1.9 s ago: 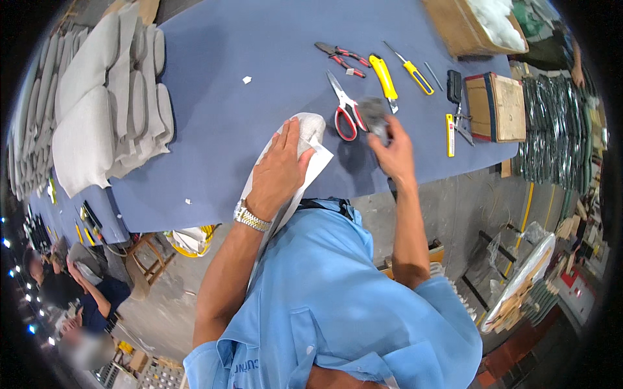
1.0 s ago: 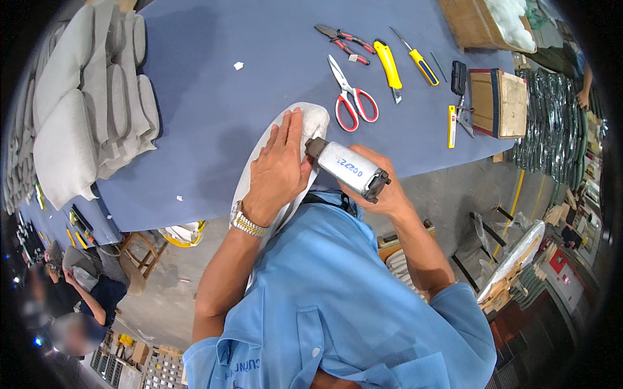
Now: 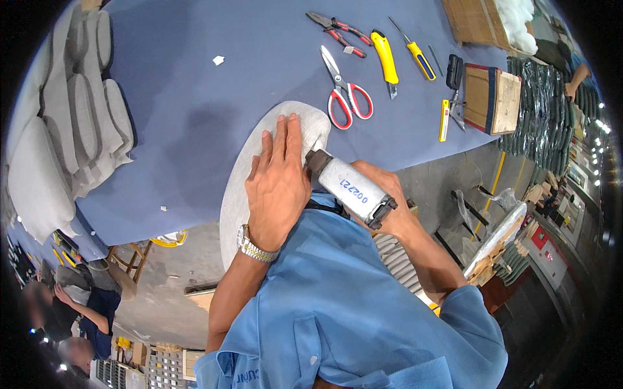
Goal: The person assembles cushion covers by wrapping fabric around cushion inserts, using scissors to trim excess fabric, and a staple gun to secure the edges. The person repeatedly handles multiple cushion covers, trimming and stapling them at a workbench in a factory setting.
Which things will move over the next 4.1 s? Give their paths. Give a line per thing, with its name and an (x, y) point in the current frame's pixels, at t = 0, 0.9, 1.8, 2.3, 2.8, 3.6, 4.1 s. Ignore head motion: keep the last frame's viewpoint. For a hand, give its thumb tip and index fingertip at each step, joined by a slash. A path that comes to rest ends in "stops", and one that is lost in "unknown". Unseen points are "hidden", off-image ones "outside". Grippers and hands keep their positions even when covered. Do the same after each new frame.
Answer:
grey fabric-covered cushion: (263, 185) (272, 192) (283, 175) (276, 180) (273, 182) (276, 201) (265, 192)
silver pneumatic staple gun: (351, 189) (311, 154) (334, 169) (344, 181) (345, 180) (309, 164) (300, 155)
left hand: (298, 170)/(291, 118) (290, 163)/(285, 103) (292, 160)/(275, 121) (293, 168)/(271, 130) (296, 170)/(274, 129) (295, 167)/(277, 114) (275, 167)/(262, 124)
right hand: (341, 201)/(342, 176) (308, 177)/(311, 147) (324, 189)/(328, 161) (335, 195)/(335, 178) (335, 194)/(336, 176) (308, 187)/(309, 168) (296, 178)/(299, 148)

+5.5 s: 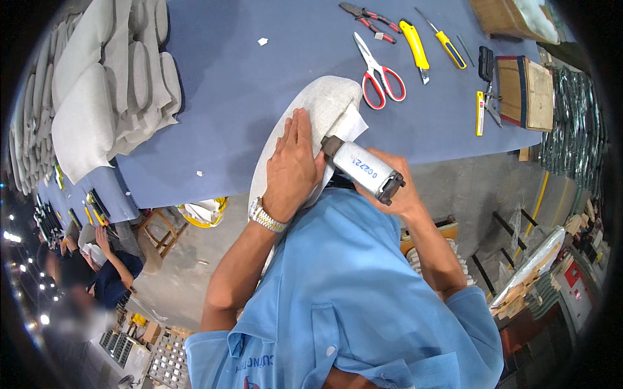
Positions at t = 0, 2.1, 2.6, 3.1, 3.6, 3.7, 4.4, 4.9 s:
grey fabric-covered cushion: (302, 151) (303, 150) (307, 152) (302, 143) stops
silver pneumatic staple gun: (363, 168) (351, 142) (377, 131) (367, 148) (367, 162) (366, 158) (360, 163) (360, 170)
left hand: (320, 154)/(300, 111) (306, 150)/(288, 120) (307, 125)/(305, 97) (319, 148)/(290, 110) (316, 156)/(292, 115) (318, 152)/(291, 112) (310, 158)/(291, 111) (312, 157)/(292, 110)
right hand: (355, 183)/(354, 163) (344, 165)/(344, 137) (361, 153)/(364, 138) (354, 162)/(352, 144) (356, 172)/(354, 156) (355, 170)/(352, 152) (349, 177)/(349, 160) (349, 187)/(346, 165)

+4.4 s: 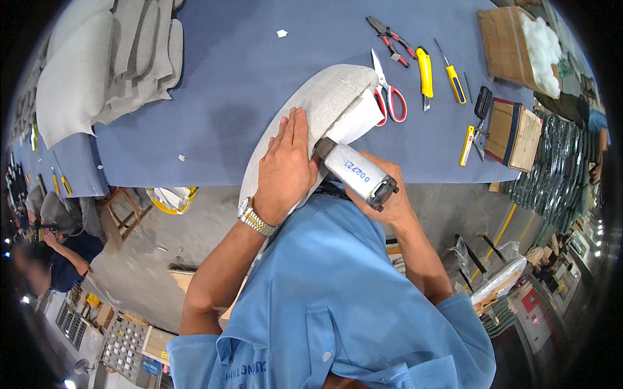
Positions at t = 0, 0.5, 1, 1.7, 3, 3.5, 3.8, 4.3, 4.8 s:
grey fabric-covered cushion: (302, 138) (300, 140) (293, 152) (306, 143) (297, 139) (292, 142) (291, 130) (292, 95) (325, 99)
silver pneumatic staple gun: (356, 173) (355, 180) (348, 162) (344, 175) (343, 189) (346, 183) (352, 166) (366, 330) (366, 330)
left hand: (307, 160)/(298, 109) (308, 160)/(299, 109) (292, 136)/(286, 99) (301, 162)/(279, 120) (296, 170)/(281, 124) (305, 167)/(289, 123) (288, 135)/(274, 103) (292, 87)/(266, 62) (332, 100)/(301, 62)
right hand: (346, 186)/(349, 170) (344, 196)/(344, 174) (336, 181)/(340, 156) (334, 190)/(337, 171) (334, 206)/(334, 186) (339, 204)/(338, 178) (356, 186)/(354, 161) (430, 317)/(420, 269) outside

